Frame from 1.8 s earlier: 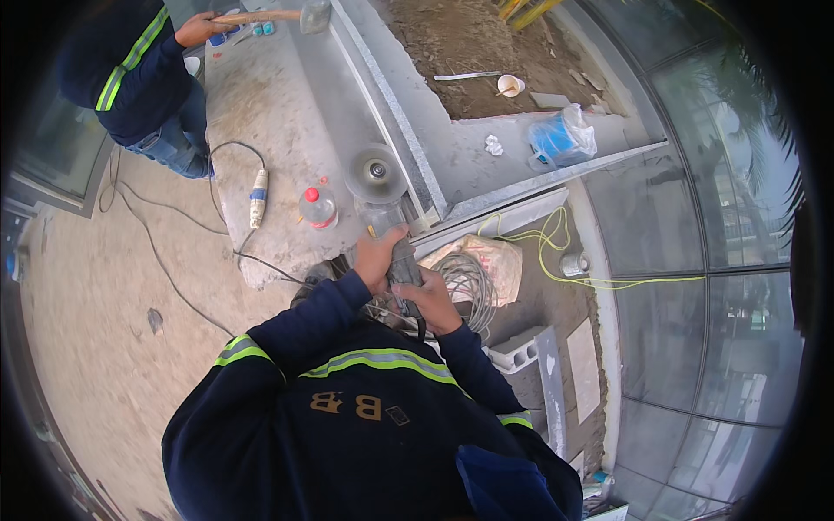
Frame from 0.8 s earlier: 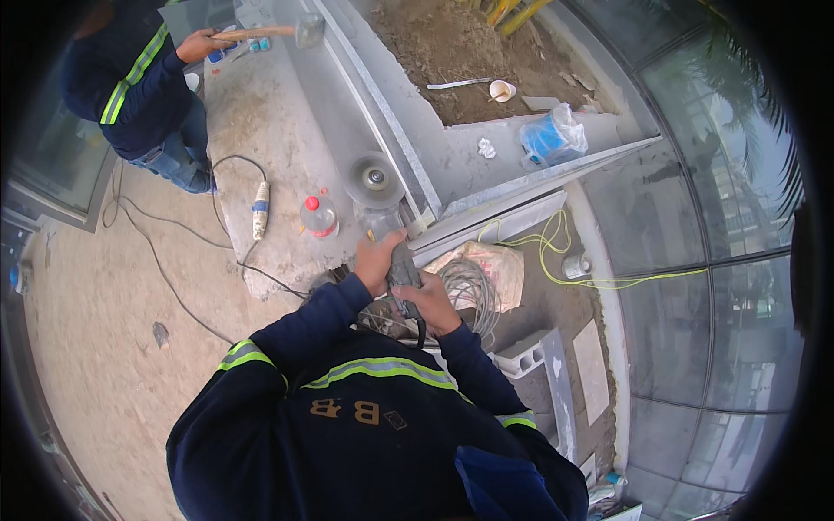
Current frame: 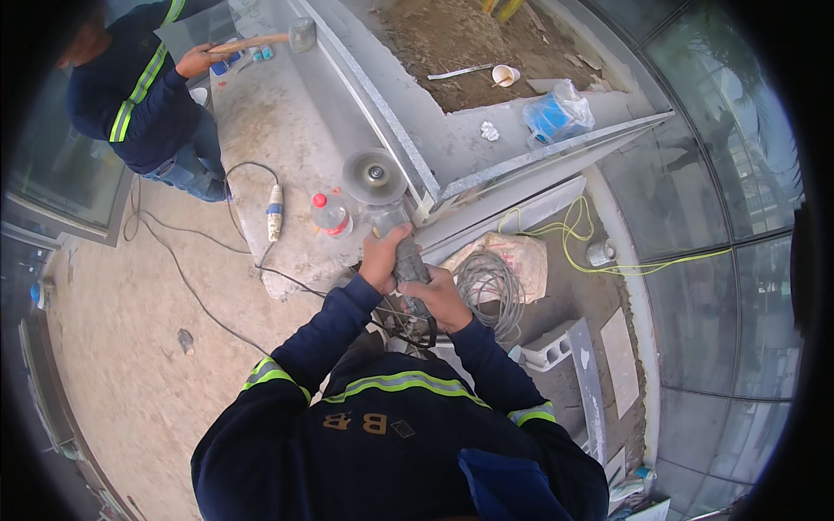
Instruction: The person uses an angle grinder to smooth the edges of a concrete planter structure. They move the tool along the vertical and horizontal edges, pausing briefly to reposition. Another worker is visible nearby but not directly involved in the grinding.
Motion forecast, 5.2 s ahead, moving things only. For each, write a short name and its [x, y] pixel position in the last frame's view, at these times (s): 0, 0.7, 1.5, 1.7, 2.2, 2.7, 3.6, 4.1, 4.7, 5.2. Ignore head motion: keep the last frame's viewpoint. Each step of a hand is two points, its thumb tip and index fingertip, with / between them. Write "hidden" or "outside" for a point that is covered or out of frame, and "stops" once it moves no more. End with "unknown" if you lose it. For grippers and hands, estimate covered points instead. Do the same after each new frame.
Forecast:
grey angle grinder: [391, 227] [401, 246] [395, 218] [397, 227] [403, 245] [409, 257] [404, 237] [401, 226] [401, 233] [409, 255]
left hand: [406, 226]/[405, 224] [416, 245]/[415, 245] [407, 213]/[406, 214] [411, 227]/[408, 228] [417, 243]/[414, 245] [423, 254]/[420, 255] [418, 237]/[416, 238] [413, 226]/[412, 227] [415, 232]/[412, 233] [423, 255]/[421, 255]
right hand: [401, 285]/[400, 281] [414, 308]/[414, 301] [401, 272]/[401, 268] [405, 288]/[405, 283] [414, 306]/[412, 299] [420, 318]/[420, 312] [414, 298]/[413, 292] [409, 287]/[408, 281] [408, 294]/[408, 289] [419, 317]/[417, 309]

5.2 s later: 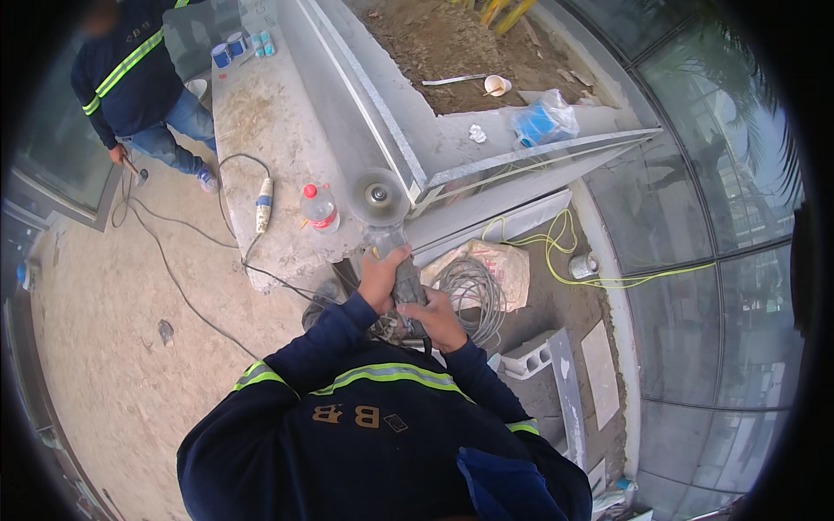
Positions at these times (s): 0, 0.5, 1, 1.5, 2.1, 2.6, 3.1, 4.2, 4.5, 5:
grey angle grinder: [392, 246] [393, 246] [388, 229] [387, 221] [392, 249] [394, 248] [391, 234] stops
left hand: [406, 247]/[404, 248] [406, 247]/[405, 249] [402, 230]/[400, 234] [401, 222]/[397, 224] [406, 251]/[404, 252] [407, 250]/[407, 251] [404, 238]/[402, 239] stops

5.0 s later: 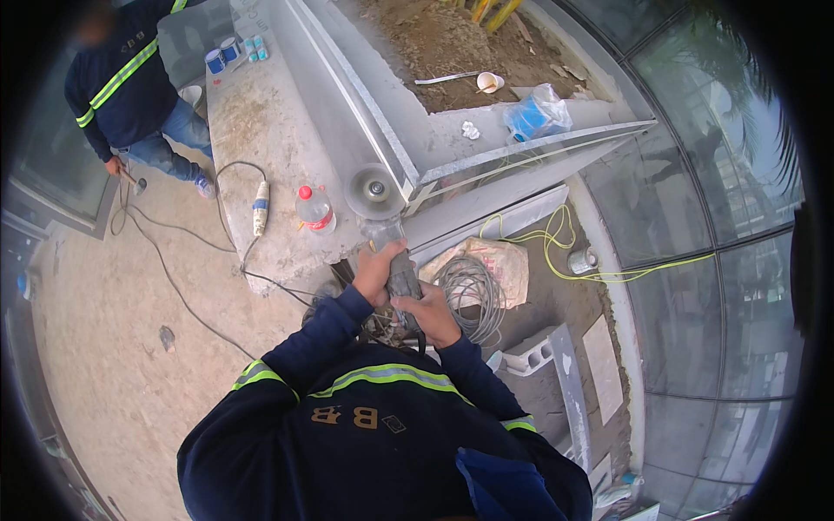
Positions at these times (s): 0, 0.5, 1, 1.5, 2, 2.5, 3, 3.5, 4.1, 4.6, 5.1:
grey angle grinder: [388, 238] [390, 235] [391, 242] [393, 242] [391, 239] [394, 243] [394, 243] [396, 244] [396, 244] [395, 244] [315, 281]
left hand: [401, 239]/[400, 244] [403, 236]/[401, 240] [404, 244]/[403, 245] [405, 244]/[404, 245] [403, 241]/[403, 241] [406, 246]/[406, 246] [405, 244]/[407, 246] [408, 246]/[410, 248] [408, 246]/[409, 247] [405, 245]/[407, 247] [323, 276]/[324, 271]
right hand: [393, 300]/[393, 294] [393, 295]/[393, 290] [396, 303]/[396, 297] [398, 303]/[398, 297] [397, 300]/[398, 295] [399, 305]/[401, 299] [398, 304]/[399, 298] [400, 306]/[401, 300] [400, 307]/[400, 300] [399, 306]/[399, 301] [346, 340]/[344, 326]

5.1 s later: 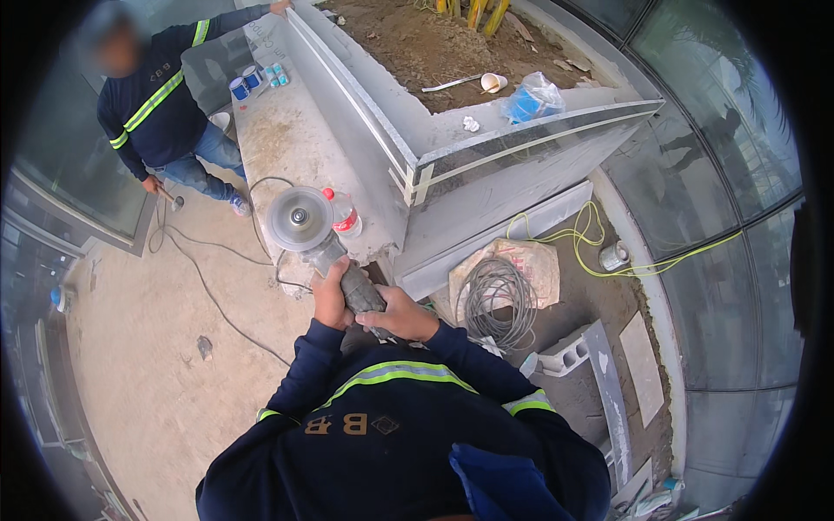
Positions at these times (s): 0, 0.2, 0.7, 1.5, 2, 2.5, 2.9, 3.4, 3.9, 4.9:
grey angle grinder: [334, 264] [281, 301] [198, 357] [191, 359] [198, 359] [196, 369] [192, 367] [194, 345] [183, 378] [168, 383]
long dark granite strip: [353, 90] [353, 90] [353, 90] [353, 90] [353, 90] [353, 90] [353, 90] [308, 63] [265, 114] [275, 181]
left hand: [341, 259]/[344, 257] [282, 291]/[290, 289] [194, 349]/[204, 341] [183, 354]/[193, 344] [191, 355]/[202, 345] [190, 364]/[201, 356] [187, 363]/[198, 356] [187, 343]/[193, 335] [174, 376]/[178, 365] [158, 380]/[167, 370]
right hand: [361, 315]/[362, 306] [423, 265]/[409, 248] [366, 63]/[334, 74] [415, 156]/[417, 142] [409, 153]/[417, 140] [418, 162]/[434, 143] [422, 168]/[438, 149] [419, 155]/[436, 145] [331, 226]/[344, 211] [299, 282]/[310, 277]

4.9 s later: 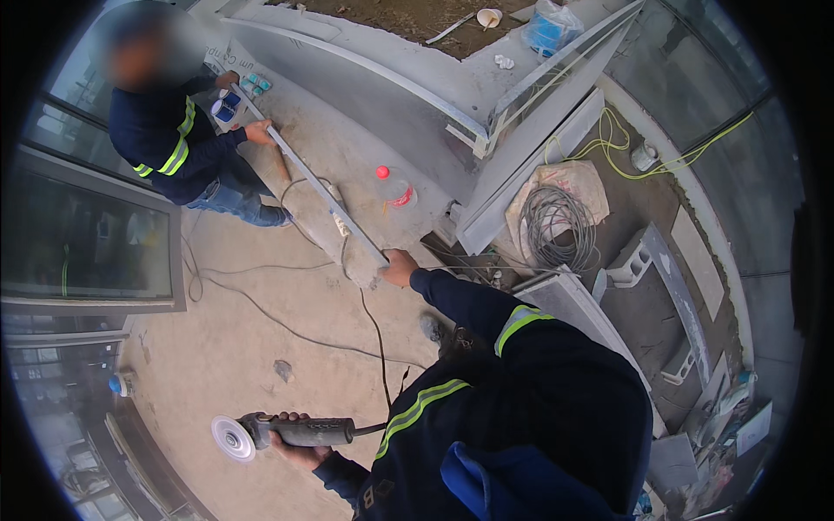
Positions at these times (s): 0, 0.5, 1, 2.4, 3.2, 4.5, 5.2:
grey angle grinder: [280, 432] [285, 389] [393, 322] [599, 234] [635, 240] [592, 241] [602, 255]
long dark granite strip: [308, 180] [348, 128] stops
left hand: [269, 434]/[274, 419] [279, 389]/[280, 370] [395, 326]/[402, 300] [602, 231]/[607, 234] [463, 128]/[446, 109] [413, 362]/[398, 366] [468, 317]/[454, 317]
right hand: [375, 272]/[382, 262] [434, 274]/[436, 256] [456, 376]/[433, 365] [610, 307]/[587, 292] [633, 293]/[611, 276] [603, 305]/[580, 294] [613, 325]/[583, 300]

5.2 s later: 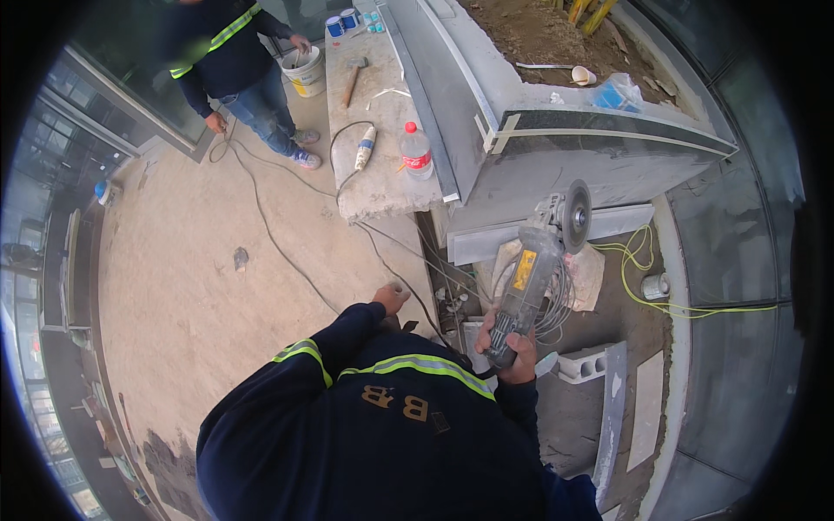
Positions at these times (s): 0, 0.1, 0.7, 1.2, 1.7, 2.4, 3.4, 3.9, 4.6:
grey angle grinder: [534, 268] [539, 263] [508, 275] [493, 267] [514, 250] [593, 337] [586, 330] [609, 309] [641, 275]
white and blue power cable connector: [365, 147] [365, 147] [359, 136] [356, 144] [302, 146] [560, 223] [614, 110] [618, 116] [615, 120]
left hand: [407, 293]/[397, 288] [409, 285]/[398, 281] [368, 177]/[354, 176] [371, 179]/[360, 186] [320, 189]/[324, 197] [504, 251]/[501, 240] [596, 154]/[582, 133] [593, 151]/[582, 129] [592, 165]/[588, 140]
right hand: [510, 336]/[498, 303] [516, 329]/[505, 295] [476, 305]/[479, 296] [465, 296]/[462, 288] [487, 292]/[477, 277] [559, 374]/[556, 348] [553, 354]/[550, 337] [572, 327]/[568, 311] [618, 300]/[610, 279]

